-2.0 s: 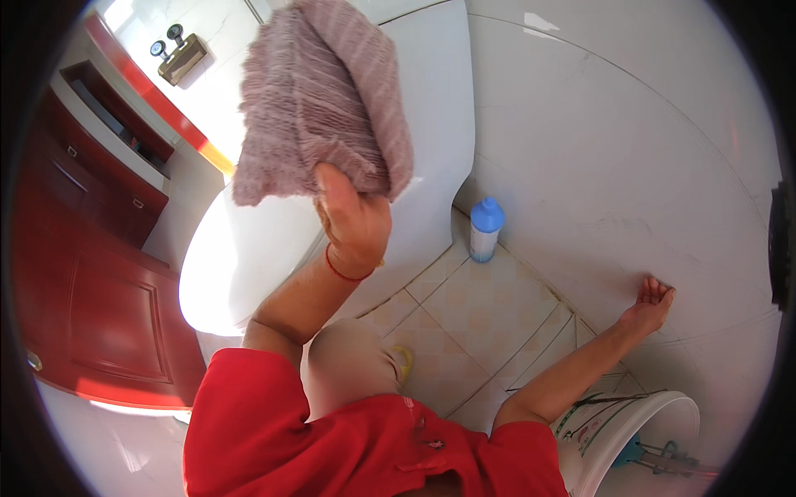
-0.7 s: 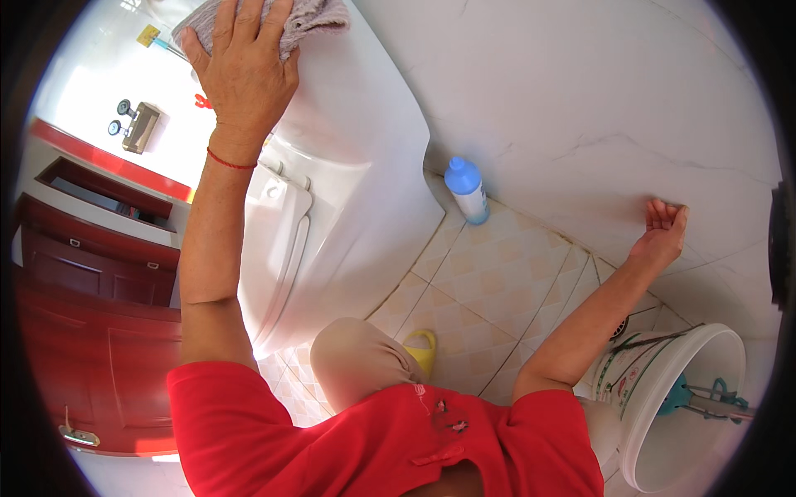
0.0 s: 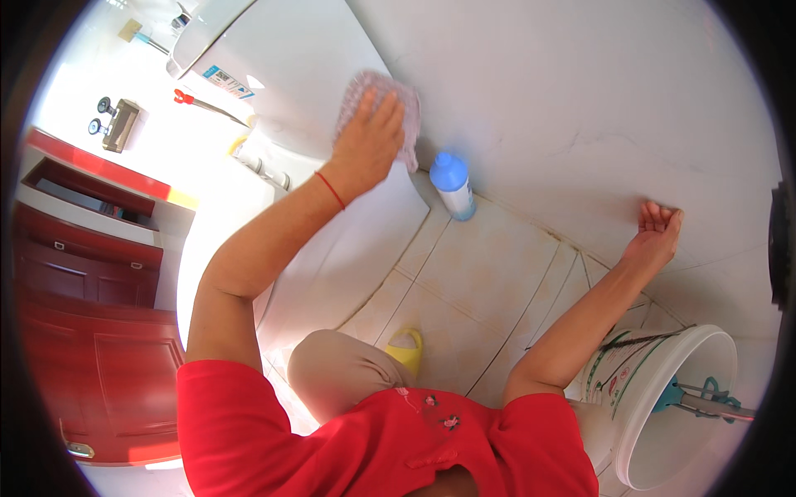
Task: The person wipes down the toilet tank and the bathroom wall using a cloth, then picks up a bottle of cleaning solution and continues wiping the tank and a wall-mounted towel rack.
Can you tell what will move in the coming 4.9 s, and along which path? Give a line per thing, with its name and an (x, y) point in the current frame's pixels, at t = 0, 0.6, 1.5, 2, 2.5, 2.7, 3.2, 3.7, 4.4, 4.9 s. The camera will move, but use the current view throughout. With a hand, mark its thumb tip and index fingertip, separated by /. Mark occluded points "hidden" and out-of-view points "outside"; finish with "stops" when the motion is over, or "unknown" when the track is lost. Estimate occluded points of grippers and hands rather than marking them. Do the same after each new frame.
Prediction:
mauve ribbed cleaning cloth: (379, 112) (295, 45) outside outside outside (228, 2) (271, 4) (242, 52) hidden hidden
left hand: (390, 146)/(397, 129) (321, 74)/(324, 57) outside (234, 11)/outside (238, 32)/(258, 1) (228, 3)/outside outside (245, 39)/(259, 33) unknown
right hand: (681, 213)/(666, 209) (672, 210)/(656, 205) (671, 213)/(654, 207) (601, 192)/(588, 181) (388, 337)/(390, 332) (375, 366)/(386, 360) (321, 417)/(336, 407) (215, 427)/(236, 421) unknown

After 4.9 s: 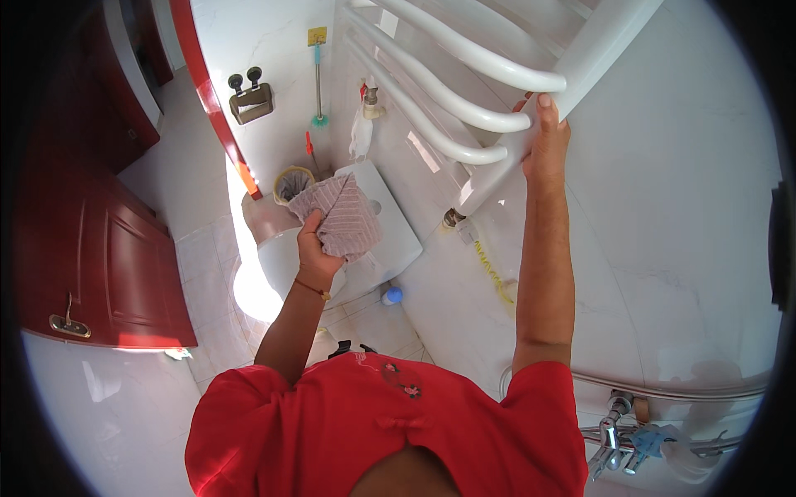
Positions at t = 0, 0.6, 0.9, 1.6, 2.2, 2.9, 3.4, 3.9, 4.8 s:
mauve ribbed cleaning cloth: (338, 216) (432, 150) (416, 116) (418, 142) (455, 178) (447, 188) (446, 207) (431, 157) (362, 91)
left hand: (319, 210)/(338, 197) (440, 160)/(436, 144) (417, 113)/(411, 112) (421, 128)/(431, 128) (472, 184)/(458, 166) (459, 207)/(450, 180) (458, 233)/(449, 204) (430, 151)/(439, 149) (355, 83)/(366, 79)
right hand: (541, 93)/(530, 94) (564, 98)/(541, 106) (569, 104)/(548, 113) (565, 95)/(541, 104) (550, 90)/(543, 85) (548, 89)/(534, 88) (583, 100)/(545, 91) (599, 106)/(563, 92) (589, 104)/(552, 105)

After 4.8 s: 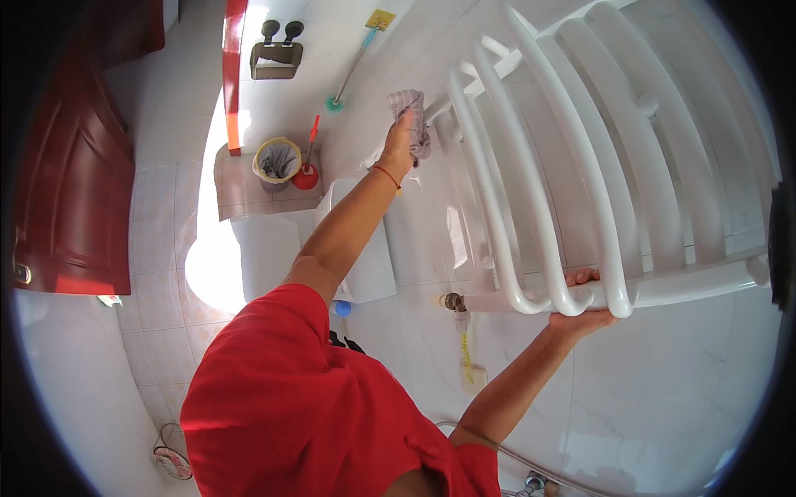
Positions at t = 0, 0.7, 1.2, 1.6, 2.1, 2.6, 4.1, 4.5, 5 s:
mauve ribbed cleaning cloth: (410, 121) (449, 70) (461, 104) (492, 227) (499, 282) (490, 225) (487, 231) (481, 226) (448, 234)
left hand: (410, 110)/(420, 107) (461, 77)/(465, 68) (479, 145)/(488, 118) (507, 288)/(515, 255) (508, 342)/(531, 315) (472, 240)/(525, 242) (474, 266)/(517, 252) (450, 253)/(495, 239) (458, 255)/(456, 220)
right hand: (631, 296)/(602, 274) (628, 299)/(601, 271) (630, 311)/(600, 267) (627, 299)/(602, 259) (626, 294)/(600, 254) (633, 307)/(601, 258) (623, 286)/(600, 253) (618, 283)/(593, 247) (614, 284)/(585, 249)

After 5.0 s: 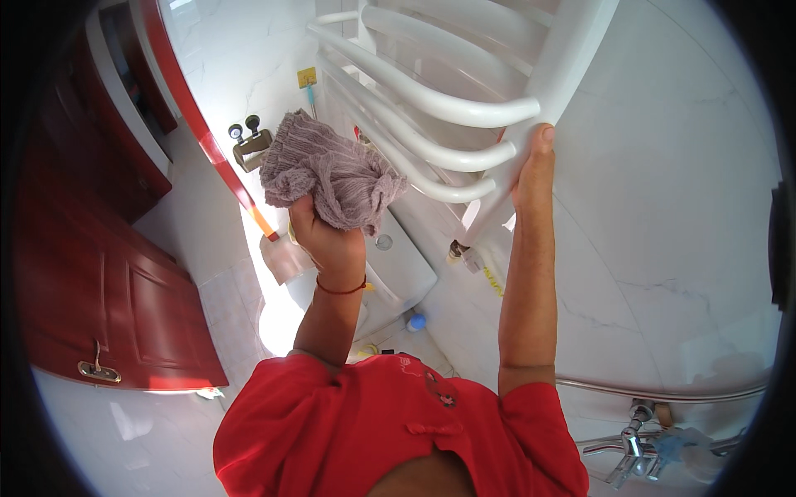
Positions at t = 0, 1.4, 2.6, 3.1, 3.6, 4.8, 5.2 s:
mauve ribbed cleaning cloth: (330, 174) (339, 78) (323, 81) (362, 108) (399, 141) (374, 167) (337, 159)
left hand: (349, 184)/(332, 163) (350, 82)/(349, 58) (329, 48)/(327, 42) (353, 104)/(351, 75) (388, 154)/(390, 117) (382, 190)/(372, 168) (364, 173)/(343, 153)
right hand: (550, 124)/(517, 122) (577, 135)/(541, 125) (572, 128)/(544, 124) (557, 123)/(527, 116) (545, 117)/(509, 115) (561, 128)/(526, 119) (555, 127)/(520, 119)

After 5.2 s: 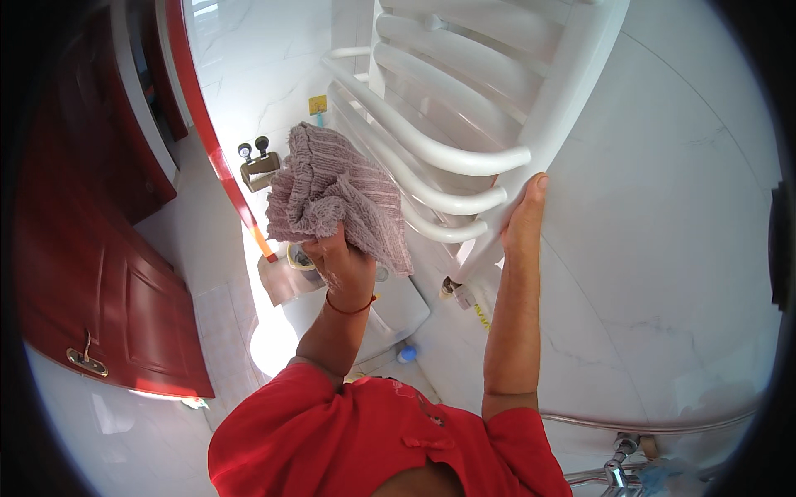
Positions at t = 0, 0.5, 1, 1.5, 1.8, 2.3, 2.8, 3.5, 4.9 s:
mauve ribbed cleaning cloth: (338, 196) (432, 153) (395, 132) (354, 87) (333, 67) (351, 62) (351, 63) (373, 93) (402, 138)
left hand: (362, 211)/(345, 191) (479, 205)/(513, 158) (423, 150)/(424, 107) (367, 85)/(364, 65) (343, 54)/(344, 46) (367, 46)/(357, 53) (363, 60)/(360, 49) (377, 72)/(362, 59) (359, 118)/(330, 77)
right hand: (546, 172)/(514, 163) (542, 166)/(513, 155) (555, 177)/(533, 167) (566, 189)/(542, 176) (568, 188)/(533, 176) (575, 188)/(538, 179) (557, 178)/(531, 170) (541, 170)/(516, 161) (548, 169)/(521, 160)

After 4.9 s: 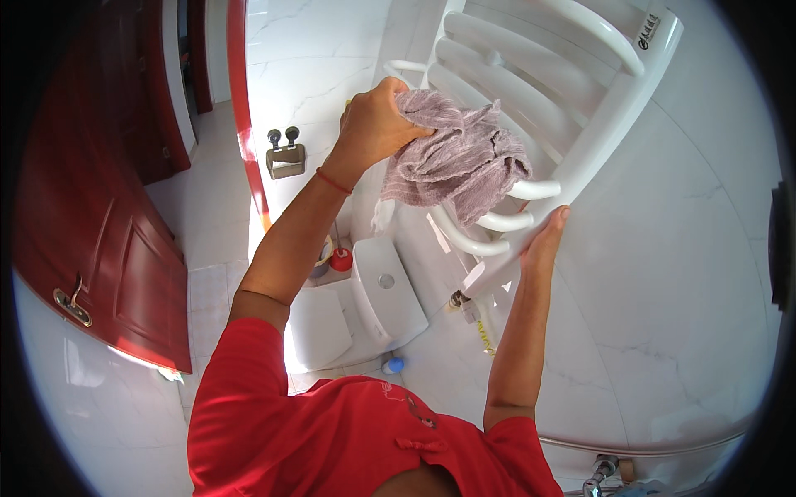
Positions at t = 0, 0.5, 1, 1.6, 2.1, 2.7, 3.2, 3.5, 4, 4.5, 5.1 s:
mauve ribbed cleaning cloth: (455, 155) (470, 160) (469, 175) (493, 178) (494, 174) (508, 194) (479, 182) (443, 133) (404, 83) (410, 90) (493, 189)
left hand: (421, 129)/(403, 86) (520, 118)/(526, 108) (473, 133)/(503, 121) (491, 202)/(500, 167) (462, 218)/(496, 151) (520, 203)/(535, 176) (482, 182)/(488, 146) (436, 127)/(444, 101) (411, 67)/(412, 69) (421, 74)/(417, 73) (486, 190)/(493, 152)
right hand: (570, 207)/(547, 196) (561, 203)/(541, 190) (562, 202)/(537, 190) (563, 203)/(536, 189) (551, 201)/(524, 198) (563, 202)/(540, 189) (580, 221)/(562, 208) (582, 229)/(551, 215) (580, 222)/(546, 216) (587, 225)/(552, 211) (575, 221)/(555, 206)

